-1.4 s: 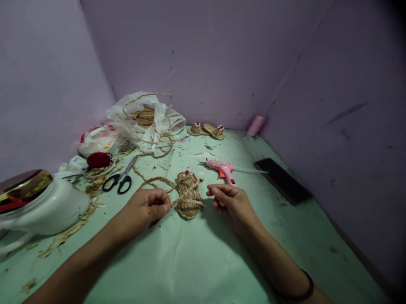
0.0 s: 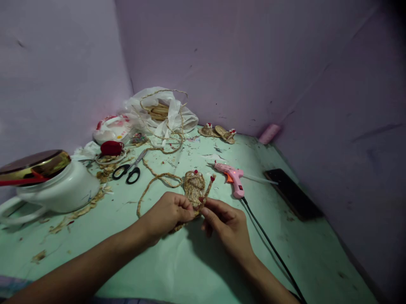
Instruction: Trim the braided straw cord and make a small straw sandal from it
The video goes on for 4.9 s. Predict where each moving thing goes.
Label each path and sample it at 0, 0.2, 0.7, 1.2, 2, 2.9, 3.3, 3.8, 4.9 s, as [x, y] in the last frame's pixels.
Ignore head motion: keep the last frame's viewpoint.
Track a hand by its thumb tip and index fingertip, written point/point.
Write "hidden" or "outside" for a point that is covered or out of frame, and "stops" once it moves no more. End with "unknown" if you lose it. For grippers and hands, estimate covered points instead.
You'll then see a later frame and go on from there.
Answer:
left hand: [197, 215]/[190, 217] [195, 214]/[188, 216] [194, 215]/[188, 219] [188, 214]/[187, 214] [179, 204]/[179, 205] [177, 199]/[186, 198] [176, 197]/[183, 199] [177, 200]/[185, 203] [187, 214]/[194, 213]
right hand: [201, 208]/[198, 203] [201, 213]/[195, 208] [201, 211]/[198, 195] [198, 220]/[193, 198] [204, 212]/[199, 202] [206, 212]/[200, 204] [204, 212]/[203, 203] [207, 211]/[203, 208] [203, 216]/[199, 213]

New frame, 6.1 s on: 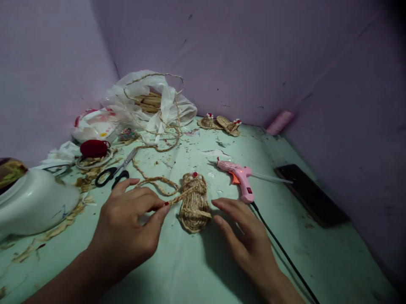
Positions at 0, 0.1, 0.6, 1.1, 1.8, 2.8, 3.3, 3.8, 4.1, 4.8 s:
braided straw cord: [147, 180] [148, 179] [153, 177] [156, 176] [149, 180] [153, 180] [153, 179] [154, 184] stops
left hand: [169, 209]/[167, 213] [169, 205]/[165, 213] [175, 203]/[169, 220] [190, 207]/[186, 223] [195, 215]/[195, 223] [186, 208]/[188, 216] [188, 212]/[185, 220] [205, 232]/[199, 239] [207, 225]/[201, 235] [200, 219]/[198, 226]
right hand: [218, 219]/[211, 205] [213, 222]/[204, 214] [207, 243]/[191, 235] [205, 243]/[189, 235] [213, 231]/[197, 213] [214, 228]/[193, 207] [218, 216]/[207, 204] [221, 209]/[219, 197] [224, 207]/[220, 192] [203, 229]/[206, 218]

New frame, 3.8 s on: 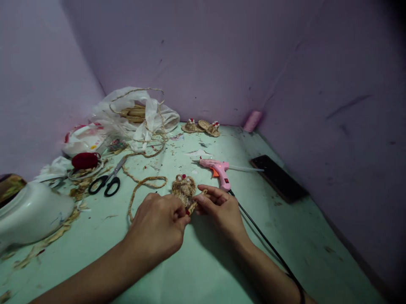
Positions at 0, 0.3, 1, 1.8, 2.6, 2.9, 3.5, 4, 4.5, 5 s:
braided straw cord: [140, 182] [142, 182] [140, 182] [129, 176] [129, 176] [128, 177] [144, 185] [145, 171] [142, 172] [139, 173]
small woven straw sandal: [183, 193] [183, 193] [183, 193] [183, 193] [183, 193] [183, 193] [183, 183] [195, 154] stops
pink hot glue gun: [219, 169] [219, 169] [219, 169] [219, 169] [218, 169] [220, 174] [243, 173] [250, 179] [244, 173] [246, 158]
left hand: [185, 216]/[181, 223] [187, 211]/[183, 221] [181, 207]/[180, 212] [162, 186]/[160, 188] [164, 187]/[161, 189] [163, 189]/[160, 190] [184, 206]/[184, 213] [193, 179]/[190, 184] unknown
right hand: [196, 195]/[197, 188] [198, 194]/[196, 184] [182, 212]/[186, 205] [201, 211]/[197, 206] [221, 178]/[223, 180] [221, 179]/[223, 183] [235, 192]/[235, 186] [244, 189]/[238, 191] [238, 190]/[233, 183] [228, 173]/[231, 173]

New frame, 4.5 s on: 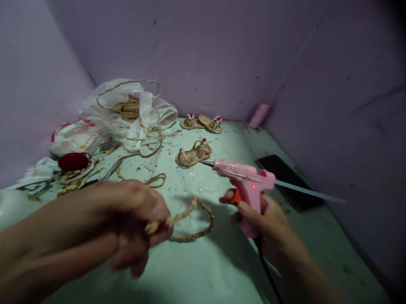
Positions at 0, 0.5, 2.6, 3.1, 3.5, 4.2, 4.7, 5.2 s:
braided straw cord: [126, 179] [123, 180] [137, 188] stops
pink hot glue gun: [249, 181] [252, 162] [241, 214] [239, 214] [239, 214] [241, 216] [248, 214] [255, 212]
right hand: [240, 203]/[234, 192] [229, 181]/[233, 180] [239, 239]/[237, 228] [239, 239]/[237, 229] [239, 235]/[237, 231] [240, 239]/[238, 231] unknown

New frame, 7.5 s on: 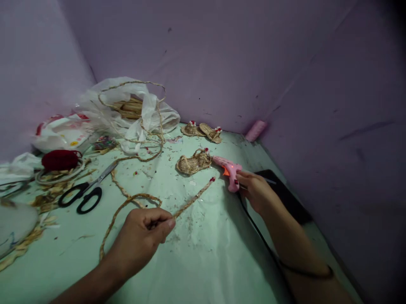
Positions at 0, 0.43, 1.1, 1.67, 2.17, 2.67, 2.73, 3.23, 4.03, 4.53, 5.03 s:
right hand: [234, 177]/[234, 172] [206, 210]/[194, 212] [198, 214]/[192, 218] [197, 217]/[193, 218] [198, 225]/[193, 216] [200, 228]/[189, 217] [202, 221]/[188, 214] [218, 203]/[224, 216] [199, 238]/[191, 226] [197, 228]/[188, 222] [197, 218]/[187, 219]

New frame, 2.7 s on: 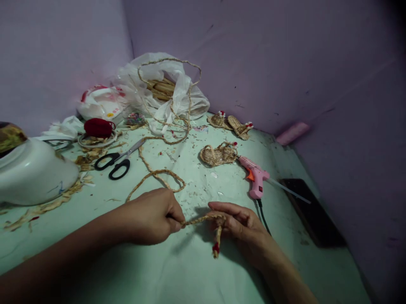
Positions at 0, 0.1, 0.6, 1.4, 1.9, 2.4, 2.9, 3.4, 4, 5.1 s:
left hand: [175, 229]/[163, 235] [175, 228]/[161, 233] [175, 221]/[163, 230] [184, 223]/[172, 234] [189, 224]/[173, 237] [193, 220]/[179, 234] [197, 229]/[196, 221] [188, 216]/[188, 220] [186, 217]/[189, 219] [189, 217]/[189, 222]
right hand: [224, 219]/[211, 206] [228, 213]/[211, 203] [244, 199]/[248, 214] [222, 228]/[213, 214] [221, 218]/[210, 210] [221, 208]/[208, 207] [225, 205]/[214, 206] [237, 202]/[228, 189] [216, 230]/[215, 209] [221, 231]/[215, 201]

